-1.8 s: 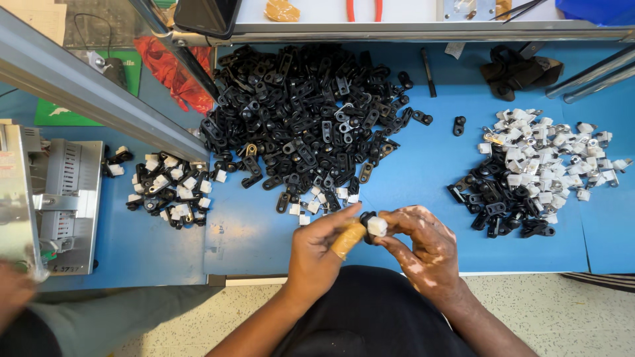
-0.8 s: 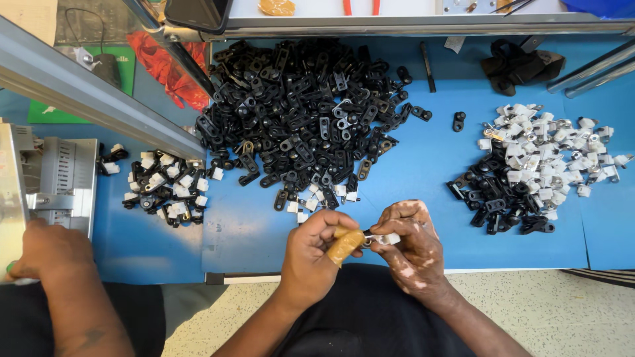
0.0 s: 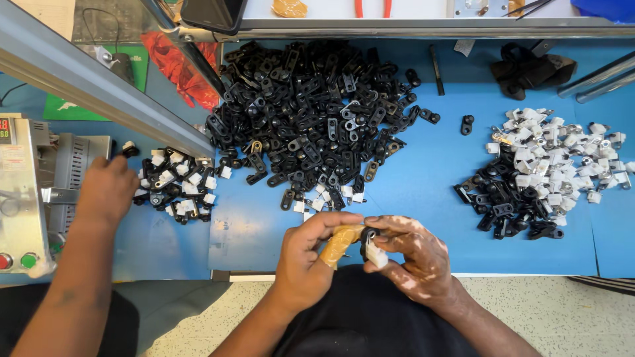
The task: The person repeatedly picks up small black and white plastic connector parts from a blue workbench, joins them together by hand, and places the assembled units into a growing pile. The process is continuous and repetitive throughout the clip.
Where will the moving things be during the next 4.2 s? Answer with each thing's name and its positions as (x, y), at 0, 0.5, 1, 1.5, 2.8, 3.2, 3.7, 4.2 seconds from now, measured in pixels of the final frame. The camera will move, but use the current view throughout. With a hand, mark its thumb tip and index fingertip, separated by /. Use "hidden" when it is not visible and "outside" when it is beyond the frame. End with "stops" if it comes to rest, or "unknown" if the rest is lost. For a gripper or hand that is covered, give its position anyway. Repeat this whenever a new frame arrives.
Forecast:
white plastic connector block: (376, 255) (364, 265) (367, 261) (248, 210) hidden hidden hidden hidden
black plastic link: (368, 239) (371, 248) (367, 245) (245, 203) hidden hidden hidden hidden
white plastic connector block: hidden hidden hidden hidden (377, 212) (372, 218) (373, 223) (369, 224)
black plastic link: hidden hidden hidden hidden (365, 220) (364, 228) (371, 236) (358, 234)
left hand: (349, 240)/(356, 216) (360, 244)/(360, 224) (345, 243)/(347, 224) (241, 208)/(235, 197) (346, 215)/(354, 205) (349, 220)/(359, 211) (361, 237)/(361, 224) (350, 225)/(358, 215)
right hand: (366, 263)/(380, 242) (356, 271)/(373, 244) (351, 274)/(377, 249) (353, 242)/(355, 218) (375, 218)/(377, 203) (373, 224)/(377, 210) (376, 231)/(373, 213) (371, 232)/(372, 215)

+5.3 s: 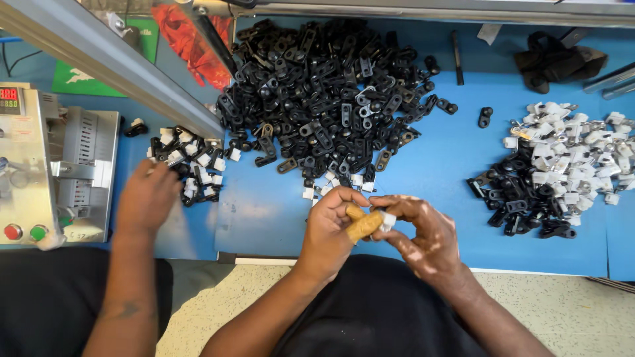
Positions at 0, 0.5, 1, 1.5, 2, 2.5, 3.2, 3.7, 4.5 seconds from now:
white plastic connector block: (387, 221) (395, 226) (408, 219) (382, 233) (391, 247) (389, 243) hidden hidden hidden
black plastic link: (377, 214) (381, 215) (382, 214) (377, 216) (404, 229) (391, 229) (194, 175) hidden hidden
white plastic connector block: (361, 219) (361, 219) (361, 219) (361, 219) (361, 219) (361, 219) (361, 219) (393, 215) (392, 217)
black plastic link: hidden hidden hidden hidden hidden hidden hidden (261, 153) (376, 228)
left hand: (377, 219)/(373, 203) (365, 218)/(361, 198) (366, 217)/(359, 202) (365, 217)/(363, 198) (382, 228)/(383, 216) (375, 230)/(384, 224) (201, 187)/(194, 178) (274, 153)/(261, 146) (366, 210)/(381, 210)
right hand: (376, 233)/(388, 214) (376, 234)/(392, 214) (383, 219)/(393, 210) (377, 237)/(389, 219) (380, 248)/(409, 233) (371, 257)/(401, 230) (360, 237)/(360, 210) (390, 222)/(386, 211) (394, 225)/(394, 209)

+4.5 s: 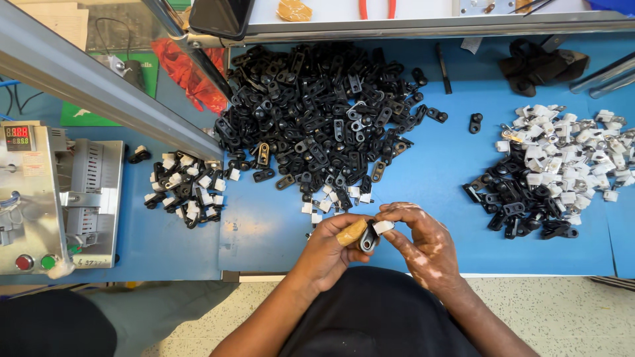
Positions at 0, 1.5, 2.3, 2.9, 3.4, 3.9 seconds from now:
white plastic connector block: (383, 226) (393, 231) (388, 244) (391, 254) (378, 249) (349, 227)
black plastic link: (369, 238) (383, 227) (373, 227) (393, 232) (376, 234) (348, 213)
left hand: (358, 221)/(373, 220) (365, 240)/(364, 219) (369, 233)/(359, 210) (375, 242)/(375, 221) (363, 238)/(366, 223) (333, 222)/(337, 215)
right hand: (386, 234)/(384, 218) (385, 242)/(401, 224) (380, 248)/(386, 233) (375, 266)/(398, 242) (365, 266)/(390, 238) (350, 255)/(360, 214)

